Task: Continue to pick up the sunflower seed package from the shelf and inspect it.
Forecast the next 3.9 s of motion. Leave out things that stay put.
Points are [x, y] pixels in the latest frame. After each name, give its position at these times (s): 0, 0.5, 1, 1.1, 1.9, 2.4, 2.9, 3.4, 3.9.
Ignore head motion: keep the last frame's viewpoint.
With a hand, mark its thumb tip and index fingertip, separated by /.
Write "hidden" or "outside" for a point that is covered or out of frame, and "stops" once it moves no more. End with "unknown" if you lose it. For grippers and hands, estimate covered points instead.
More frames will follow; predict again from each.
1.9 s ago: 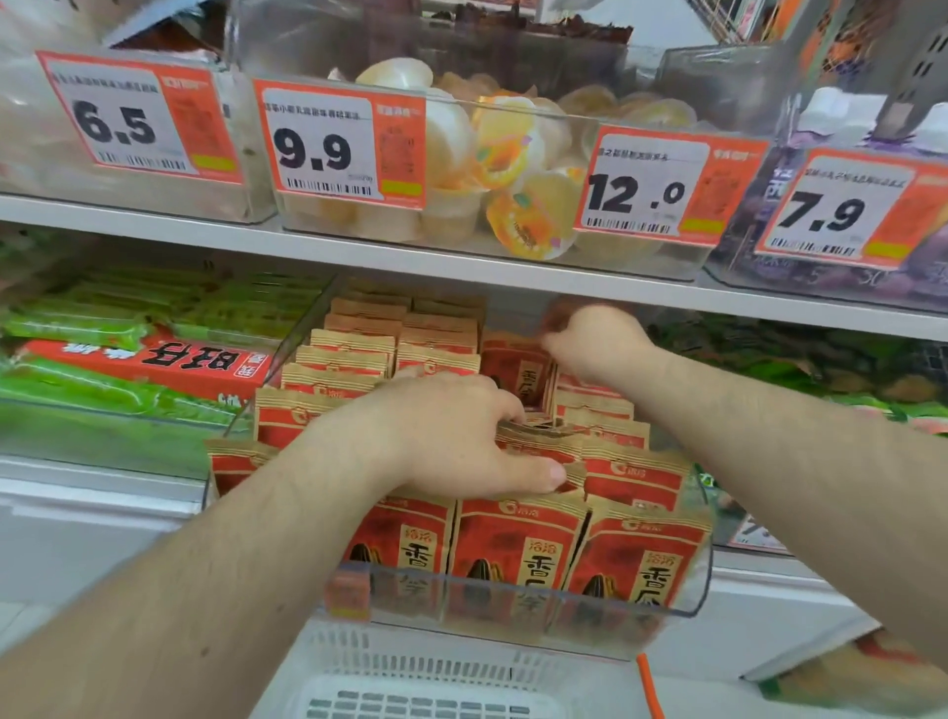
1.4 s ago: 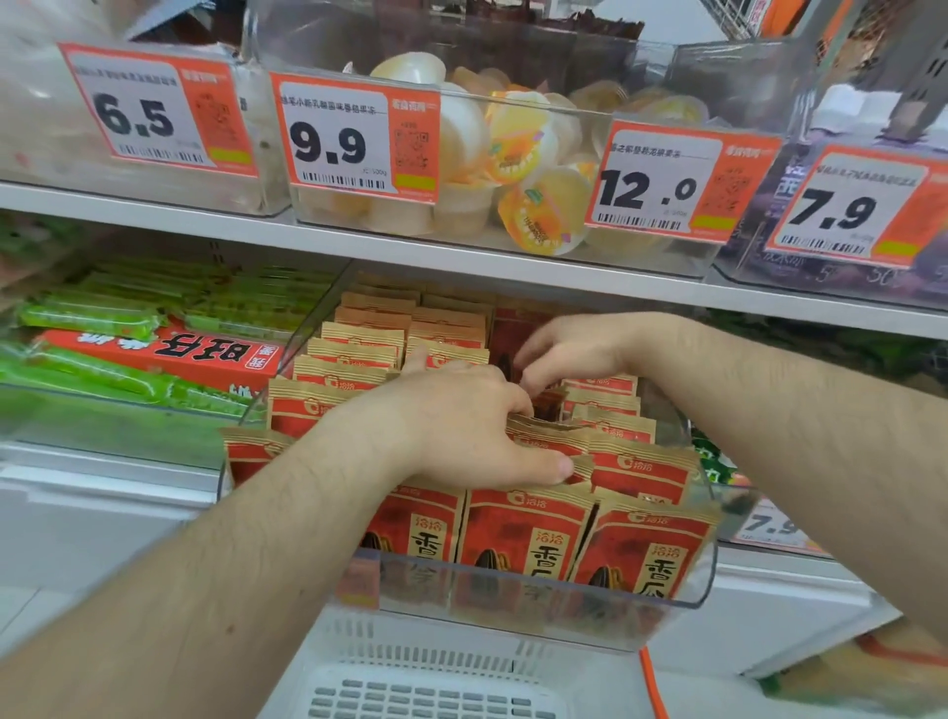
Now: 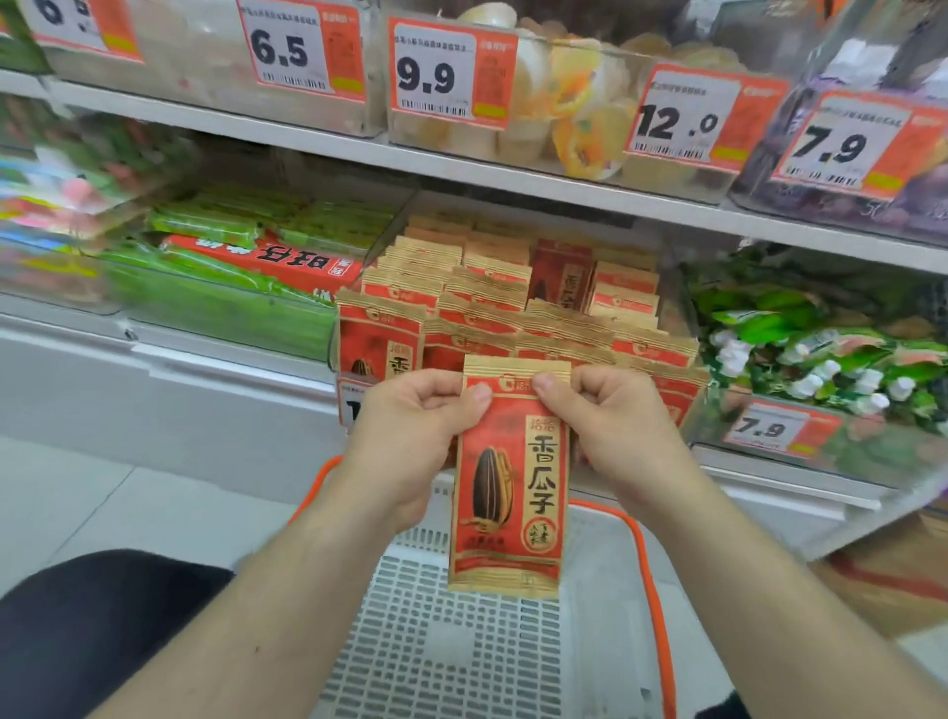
red and tan sunflower seed packet: [511, 474] [488, 507] [481, 508] [477, 500] [466, 488] [473, 518] [494, 551] [491, 551] [478, 524]
left hand: [487, 388]/[488, 390] [462, 424]/[464, 425] [454, 423]/[457, 424] [448, 422]/[455, 420] [433, 421]/[436, 420] [497, 467]/[454, 468] [519, 499]/[501, 508] [510, 494]/[499, 498] [478, 457]/[475, 476]
right hand: [534, 377]/[558, 414] [515, 452]/[529, 489] [509, 497]/[511, 518] [504, 515]/[510, 535] [497, 573]/[475, 492] [464, 556]/[457, 485] [521, 470]/[520, 508] [501, 517]/[483, 495] [493, 579]/[454, 453]

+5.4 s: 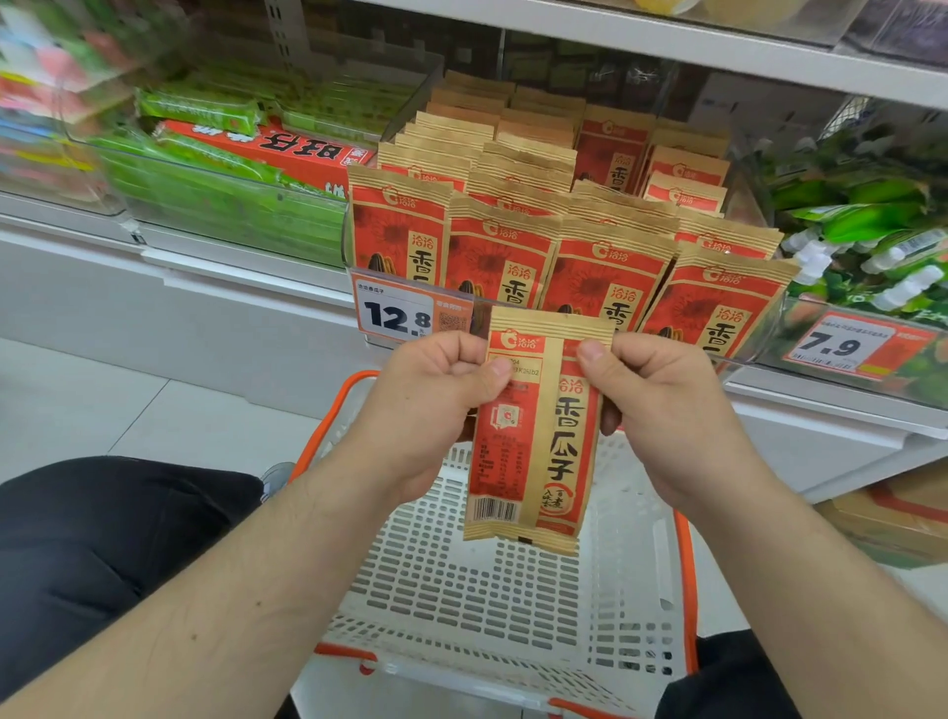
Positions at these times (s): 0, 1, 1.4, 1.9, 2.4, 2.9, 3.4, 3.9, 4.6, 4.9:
red and tan sunflower seed packet: [538, 428] [507, 399] [501, 392] [497, 425] [522, 451] [511, 428] [513, 425] [532, 435] [550, 441] [553, 445]
left hand: [508, 364]/[514, 371] [469, 336]/[483, 341] [466, 336]/[468, 330] [518, 362]/[483, 379] [533, 387]/[527, 394] [498, 356]/[510, 351] [508, 354]/[510, 341] [558, 457]/[517, 421] [573, 493]/[546, 446] [572, 429]/[524, 392]
right hand: [579, 343]/[576, 390] [541, 461]/[529, 441] [533, 498]/[500, 386] [492, 479]/[485, 413] [541, 399]/[545, 427] [528, 522]/[530, 447] [525, 483]/[538, 431] [557, 401]/[537, 445] [581, 336]/[549, 417] [550, 403]/[537, 356]

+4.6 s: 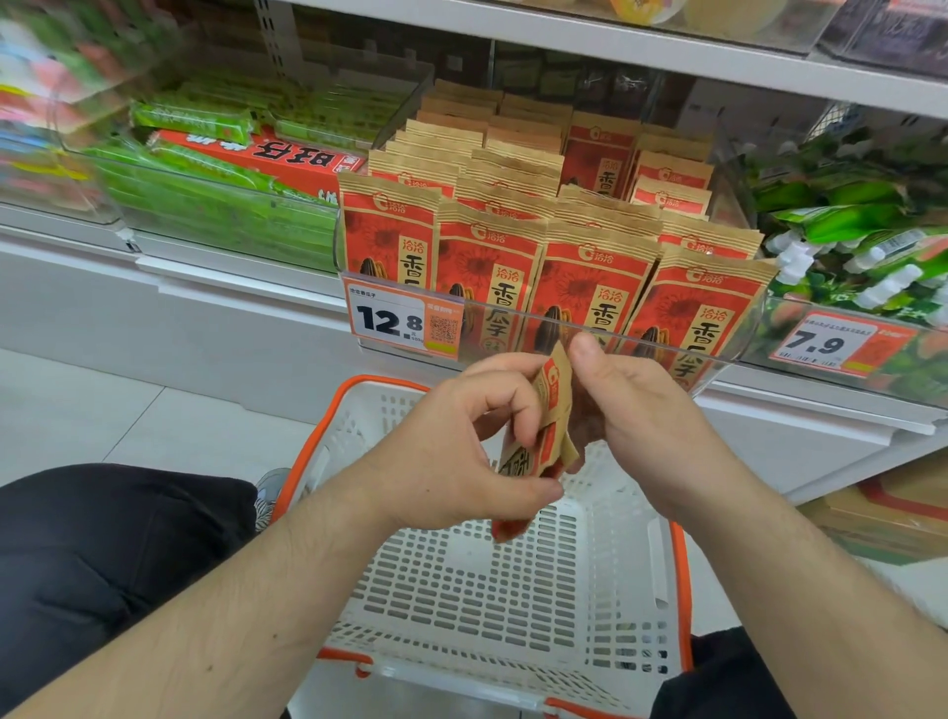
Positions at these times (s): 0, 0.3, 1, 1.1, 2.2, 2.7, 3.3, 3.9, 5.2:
red and tan sunflower seed packet: [536, 437] [537, 442] [639, 275] [681, 213] [592, 203] [603, 175] [600, 164] stops
red and tan sunflower seed packet: hidden hidden hidden hidden hidden hidden [615, 197] [692, 30] [530, 432]
left hand: [561, 489]/[533, 444] [556, 425]/[512, 392] [626, 178]/[656, 211] [630, 104]/[668, 146] [646, 199]/[600, 225] [644, 167]/[606, 198] [613, 150]/[613, 154] outside [501, 331]/[506, 333]
right hand: [567, 336]/[539, 416] [538, 401]/[526, 357] [715, 240]/[690, 243] [765, 204]/[749, 194] [618, 145]/[619, 141] [602, 141]/[597, 148] [632, 180]/[626, 195] outside [570, 350]/[581, 395]

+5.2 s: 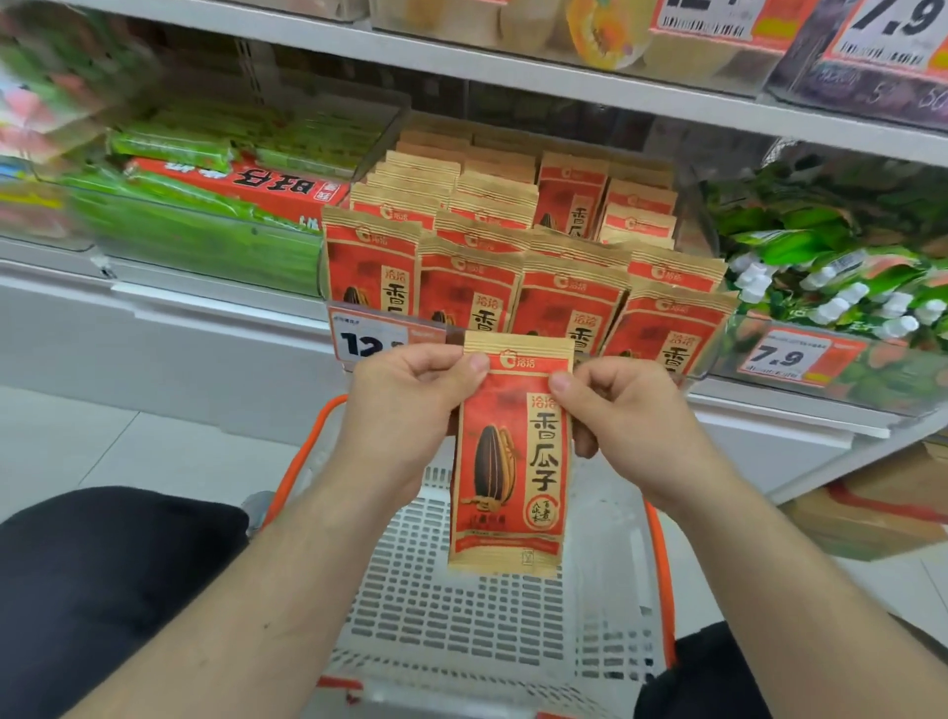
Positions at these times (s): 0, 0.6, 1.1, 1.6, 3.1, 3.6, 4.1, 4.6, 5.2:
red and tan sunflower seed packet: [512, 454] [502, 444] [494, 440] [485, 431] [514, 478] [502, 466] [499, 453] [504, 434] [524, 453]
left hand: [482, 357]/[488, 359] [464, 354]/[468, 351] [450, 354]/[456, 351] [435, 348]/[440, 345] [521, 414]/[507, 424] [505, 392]/[490, 408] [491, 387]/[485, 393] [476, 361]/[496, 367] [492, 398]/[492, 412]
right hand: [549, 373]/[561, 416] [531, 425]/[531, 444] [517, 456]/[515, 456] [518, 523]/[497, 433] [529, 441]/[523, 432] [514, 506]/[493, 418] [522, 543]/[476, 379] [479, 509]/[510, 353] [562, 371]/[561, 411]

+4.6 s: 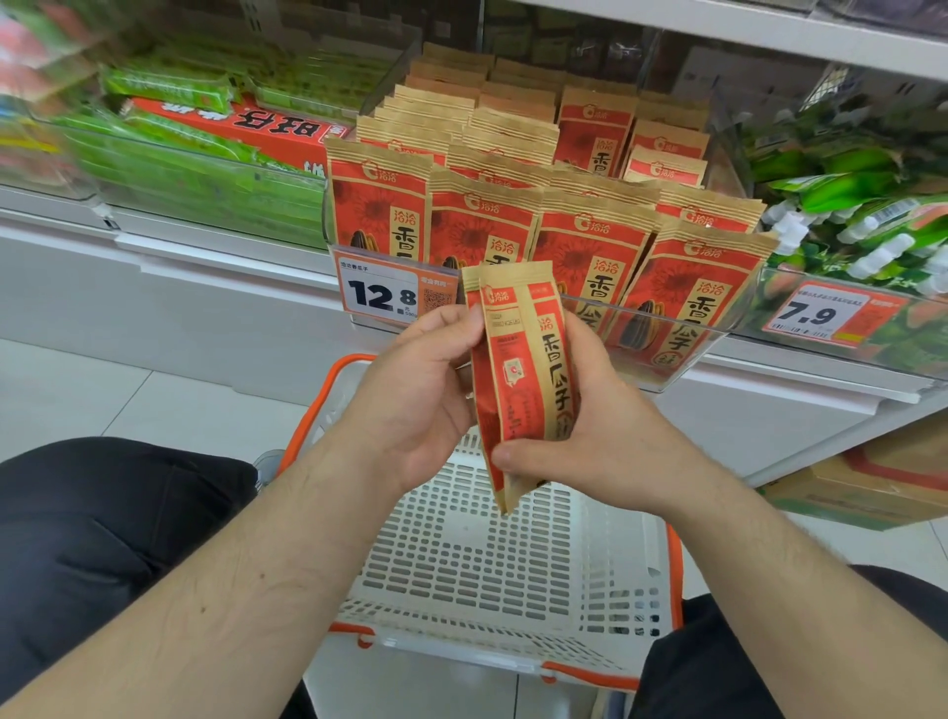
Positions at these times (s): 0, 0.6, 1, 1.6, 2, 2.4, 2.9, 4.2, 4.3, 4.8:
red and tan sunflower seed packet: [518, 383] [538, 404] [526, 398] [515, 387] [502, 379] [500, 387] [502, 404] [508, 395] [507, 393] [524, 420]
left hand: [490, 304]/[511, 314] [506, 346]/[506, 360] [486, 335]/[490, 350] [470, 327]/[475, 339] [455, 317]/[471, 324] [465, 325]/[471, 322] [530, 355]/[487, 364] [490, 337]/[492, 348] [489, 335]/[491, 346] [549, 400]/[488, 377]
right hand: [491, 457]/[526, 298] [580, 319]/[578, 362] [557, 356]/[539, 385] [548, 403]/[531, 411] [525, 447]/[511, 407] [515, 477]/[497, 382] [492, 456]/[489, 396] [527, 501]/[479, 339] [530, 494]/[482, 335] [518, 387]/[514, 351]

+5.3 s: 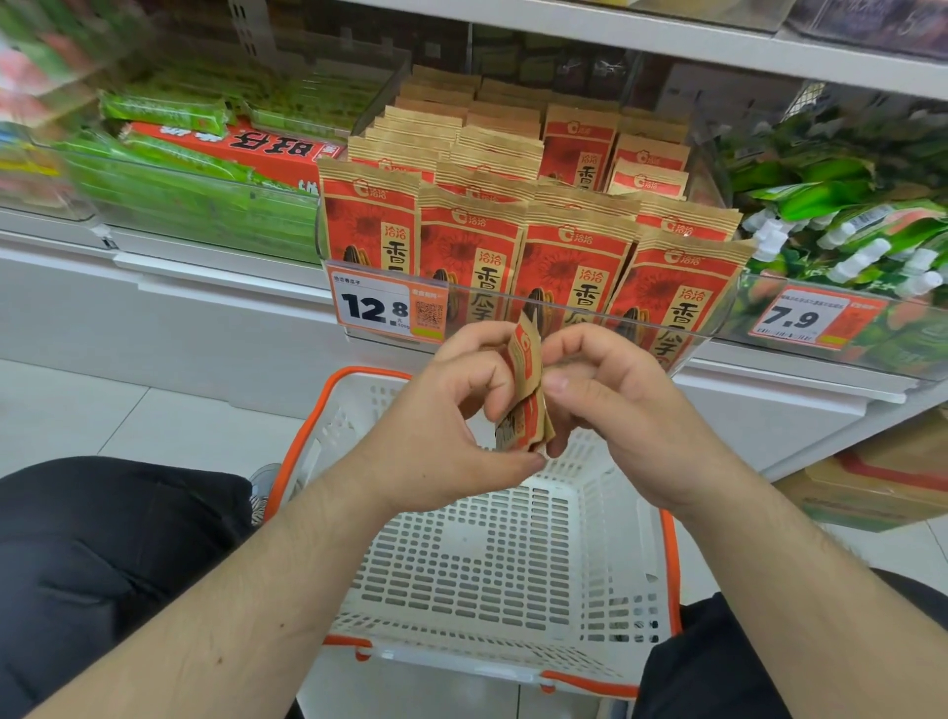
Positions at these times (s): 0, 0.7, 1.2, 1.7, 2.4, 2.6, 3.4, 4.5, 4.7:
red and tan sunflower seed packet: [526, 393] [503, 383] [479, 375] [520, 400] [700, 50] [622, 122] [570, 161] hidden hidden
red and tan sunflower seed packet: hidden hidden hidden hidden hidden hidden [604, 189] [601, 99] outside
left hand: [541, 460]/[496, 420] [488, 363]/[486, 332] [403, 328]/[461, 325] [490, 334]/[510, 344] [617, 187]/[579, 109] [610, 240]/[586, 179] [598, 231]/[581, 189] [612, 205]/[588, 115] [648, 78]/outside
right hand: [533, 378]/[529, 368] [543, 382]/[522, 347] [569, 399]/[520, 344] [526, 417]/[519, 362] [706, 74]/[702, 73] [636, 125]/[631, 130] [566, 96]/[577, 126] [628, 34]/[626, 58] outside

